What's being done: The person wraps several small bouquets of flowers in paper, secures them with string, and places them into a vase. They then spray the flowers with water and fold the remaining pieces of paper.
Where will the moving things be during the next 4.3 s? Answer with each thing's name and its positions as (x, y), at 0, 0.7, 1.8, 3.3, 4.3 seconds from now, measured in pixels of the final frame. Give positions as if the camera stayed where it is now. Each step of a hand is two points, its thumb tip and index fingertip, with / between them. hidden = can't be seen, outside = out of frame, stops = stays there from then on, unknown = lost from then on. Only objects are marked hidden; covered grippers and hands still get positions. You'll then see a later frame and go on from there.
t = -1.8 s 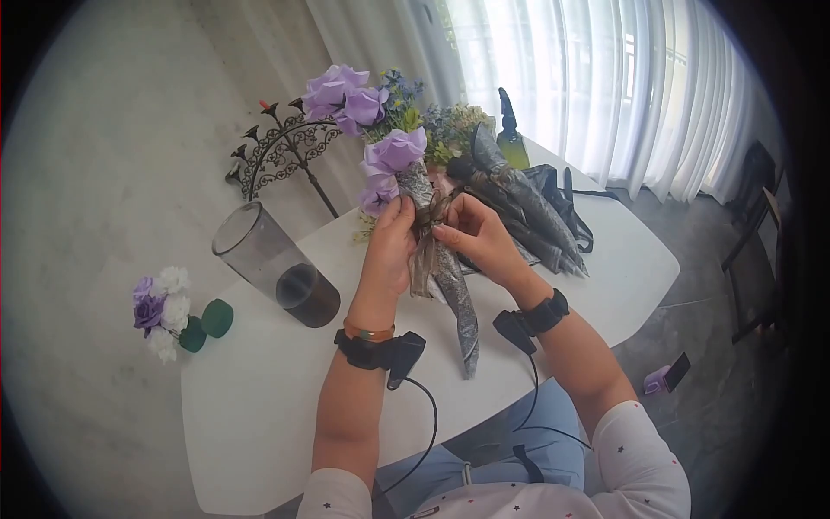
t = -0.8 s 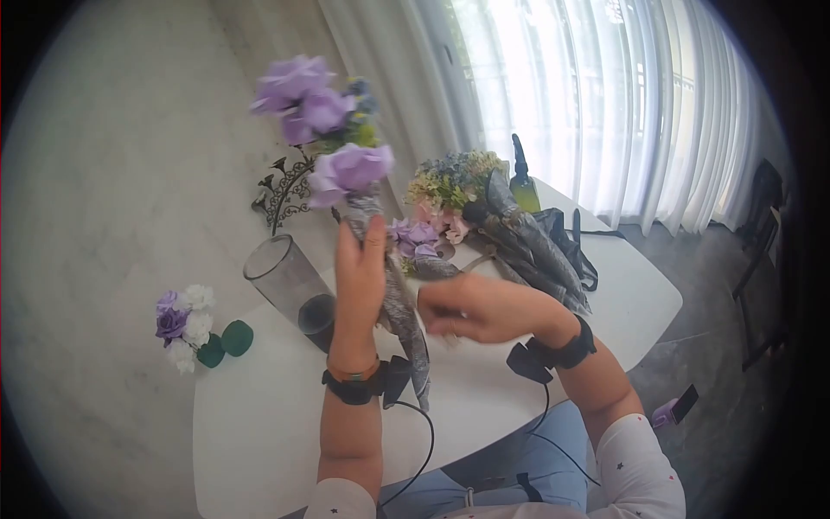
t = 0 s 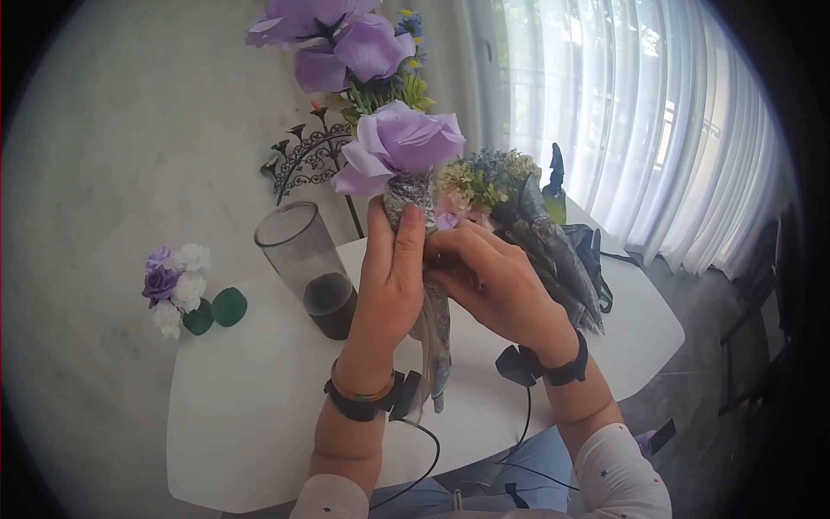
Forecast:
purple rose stem: (370, 84) (373, 111) (189, 161) (163, 241) (161, 159)
blue daisy sprig: (406, 45) (411, 74) (209, 80) (188, 175) (201, 77)
silver wrapping paper: (431, 298) (452, 301) (405, 253) (393, 285) (364, 300)
beige ribbon: (427, 279) (443, 294) (409, 219) (365, 237) (432, 263)
left hand: (412, 206)/(415, 184) (447, 213)/(431, 194) (353, 206)/(320, 185) (237, 233)/(263, 229) (307, 237)/(300, 216)
right hand: (437, 280)/(435, 253) (460, 294)/(464, 270) (445, 298)/(464, 269) (516, 228)/(509, 224) (625, 154)/(608, 155)

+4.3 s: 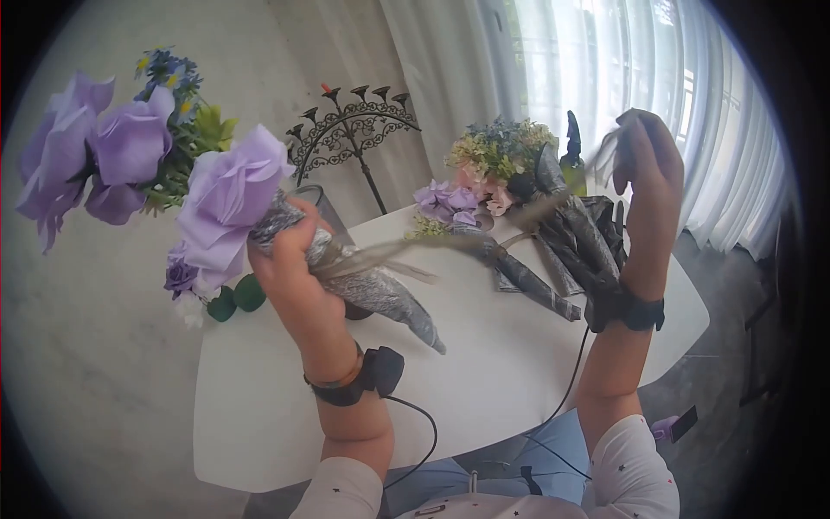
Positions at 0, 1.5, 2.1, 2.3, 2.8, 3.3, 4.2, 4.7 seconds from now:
purple rose stem: (149, 169) (120, 247) (101, 342) (108, 343) (127, 322) (130, 326) (149, 261) (168, 174)
blue daisy sprig: (175, 88) (106, 158) hidden hidden hidden hidden hidden (182, 92)
silver wrapping paper: (357, 283) (375, 247) (320, 251) (307, 259) (311, 260) (316, 257) (323, 280) (404, 295)
beige ribbon: (434, 241) (453, 211) (432, 282) (459, 249) (657, 275) (589, 333) (634, 225) (662, 277)
left hand: (294, 225)/(289, 204) (256, 226)/(260, 210) (178, 283)/(194, 267) (170, 289)/(185, 270) (173, 277)/(189, 255) (179, 277)/(196, 253) (239, 252)/(233, 224) (302, 232)/(335, 213)
right hand: (637, 118)/(618, 119) (533, 186)/(524, 176) (559, 235)/(551, 232) (614, 211)/(606, 207) (756, 179)/(749, 164) (612, 341)/(620, 325) (638, 231)/(638, 205) (460, 230)/(452, 225)

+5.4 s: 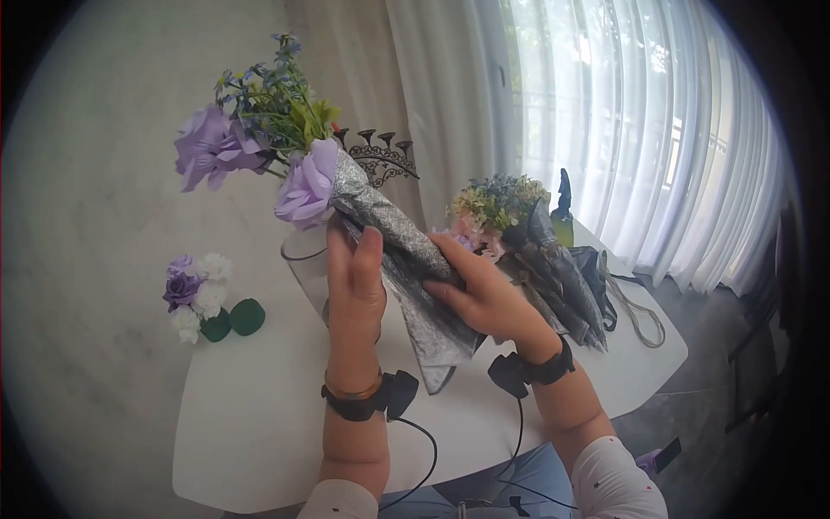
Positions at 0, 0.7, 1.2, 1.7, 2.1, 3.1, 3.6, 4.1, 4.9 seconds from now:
purple rose stem: (253, 166) (432, 67) (485, 78) (531, 85) (500, 96) (500, 71) (509, 78) hidden hidden
blue daisy sprig: (272, 84) (434, 57) (529, 64) hidden hidden (535, 51) hidden hidden hidden
white daisy sprig: hidden (357, 55) (414, 46) (465, 42) (406, 39) hidden hidden hidden hidden
silver wrapping paper: (409, 270) (429, 243) (438, 227) (445, 229) (410, 250) (417, 249) (371, 262) (317, 341) (249, 414)
left hand: (366, 227)/(369, 204) (412, 261)/(409, 219) (401, 252)/(393, 219) (383, 249)/(372, 222) (356, 221)/(355, 224) (332, 256)/(350, 243) (232, 263)/(255, 265) (187, 288)/(198, 283) (188, 386)/(173, 388)
right hand: (428, 290)/(423, 241) (460, 232)/(444, 213) (490, 202)/(478, 196) (499, 201)/(514, 190) (467, 224)/(459, 210) (522, 191)/(526, 171) (519, 208)/(538, 161) (598, 198)/(595, 189) (575, 205)/(569, 193)

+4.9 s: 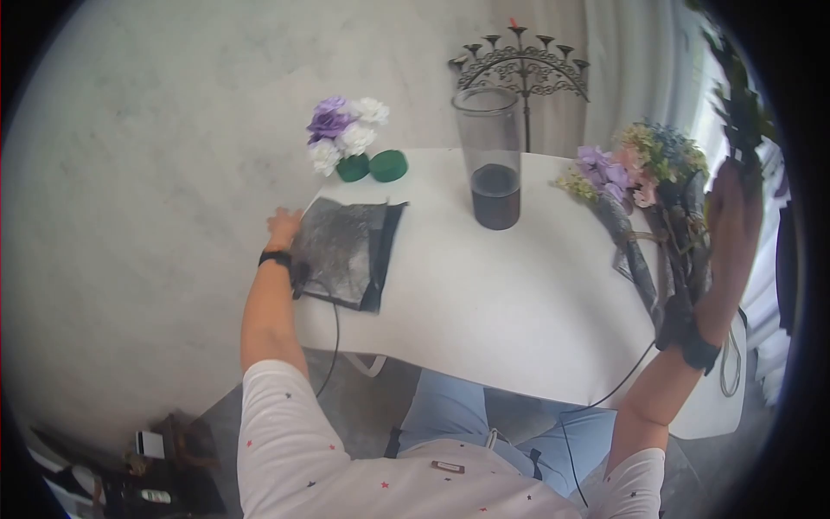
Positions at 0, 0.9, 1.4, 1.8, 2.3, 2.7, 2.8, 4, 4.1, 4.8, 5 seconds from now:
purple rose stem: hidden outside (656, 13) hidden outside (443, 52) (443, 52) (426, 43) stops
blue daisy sprig: hidden hidden outside (212, 12) (192, 40) (186, 39) (190, 40) outside outside outside outside
white daisy sprig: hidden outside outside (214, 38) (212, 51) (214, 49) (214, 49) outside outside (211, 63) (212, 59)
left hand: (298, 212)/(283, 211) (587, 131)/(597, 126) (413, 69)/(426, 73) (326, 76)/(346, 75) (304, 84)/(326, 83) (306, 83)/(328, 82) (306, 84)/(329, 82) (409, 75)/(431, 69) (370, 72)/(388, 65) (298, 91)/(314, 88) unknown
right hand: (728, 169)/(725, 155) (600, 163)/(597, 104) (651, 116)/(633, 112) (609, 33)/(597, 35) (455, 63)/(468, 63) (456, 96)/(461, 95) (455, 95)/(461, 94) outside outside outside (476, 1)/(480, 4)

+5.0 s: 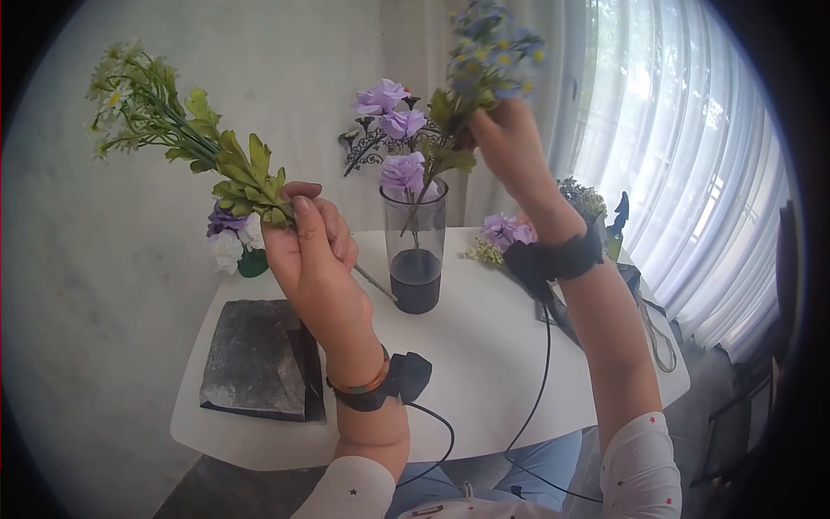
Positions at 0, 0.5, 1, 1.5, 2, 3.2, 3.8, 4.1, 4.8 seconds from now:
blue daisy sprig: (486, 71) (405, 118) (366, 144) stops
white daisy sprig: (166, 114) (174, 96) (183, 84) (202, 72) (501, 73) (436, 96) (405, 146) (404, 154) (404, 154)
right hand: (476, 102)/(470, 103) (421, 150)/(424, 144) (400, 181)/(404, 173) (415, 185)/(429, 181) (471, 166)/(458, 159) (432, 153)/(443, 153) (411, 175)/(417, 161) (463, 185)/(461, 148) (653, 215)/(646, 198)

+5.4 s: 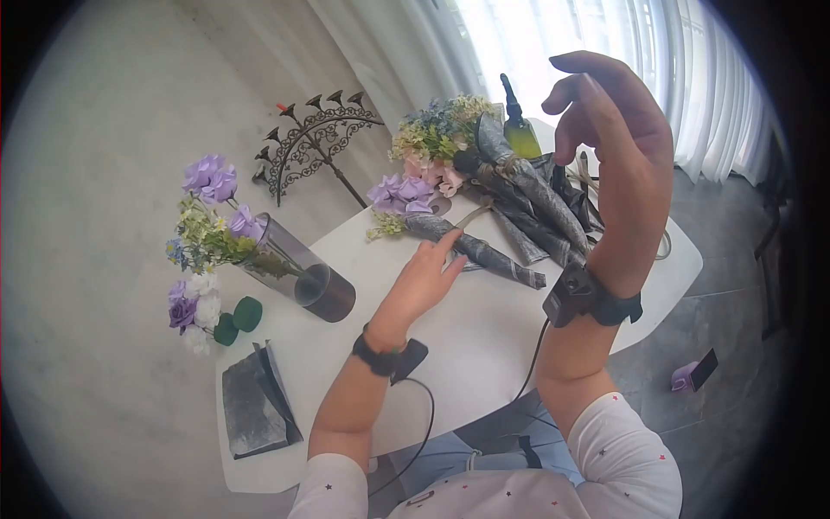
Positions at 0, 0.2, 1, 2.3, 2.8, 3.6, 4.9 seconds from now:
wrapped purple and white bouquet: (434, 230) (434, 230) (379, 210) (258, 261) (213, 313) (204, 314) (237, 298)
beige ribbon: (464, 236) (464, 236) (403, 246) (312, 290) (286, 273) (293, 275) (326, 271)
left hand: (460, 259)/(456, 236) (463, 235)/(451, 218) (378, 238)/(354, 179) (236, 284)/(238, 239) (191, 323)/(208, 275) (180, 314)/(190, 293) (225, 300)/(226, 281)
right hand: (583, 81)/(554, 62) (601, 87)/(564, 69) (508, 120)/(476, 127) (317, 327)/(293, 290) (332, 339)/(322, 327) (358, 166)/(343, 176) (382, 137)/(351, 145)

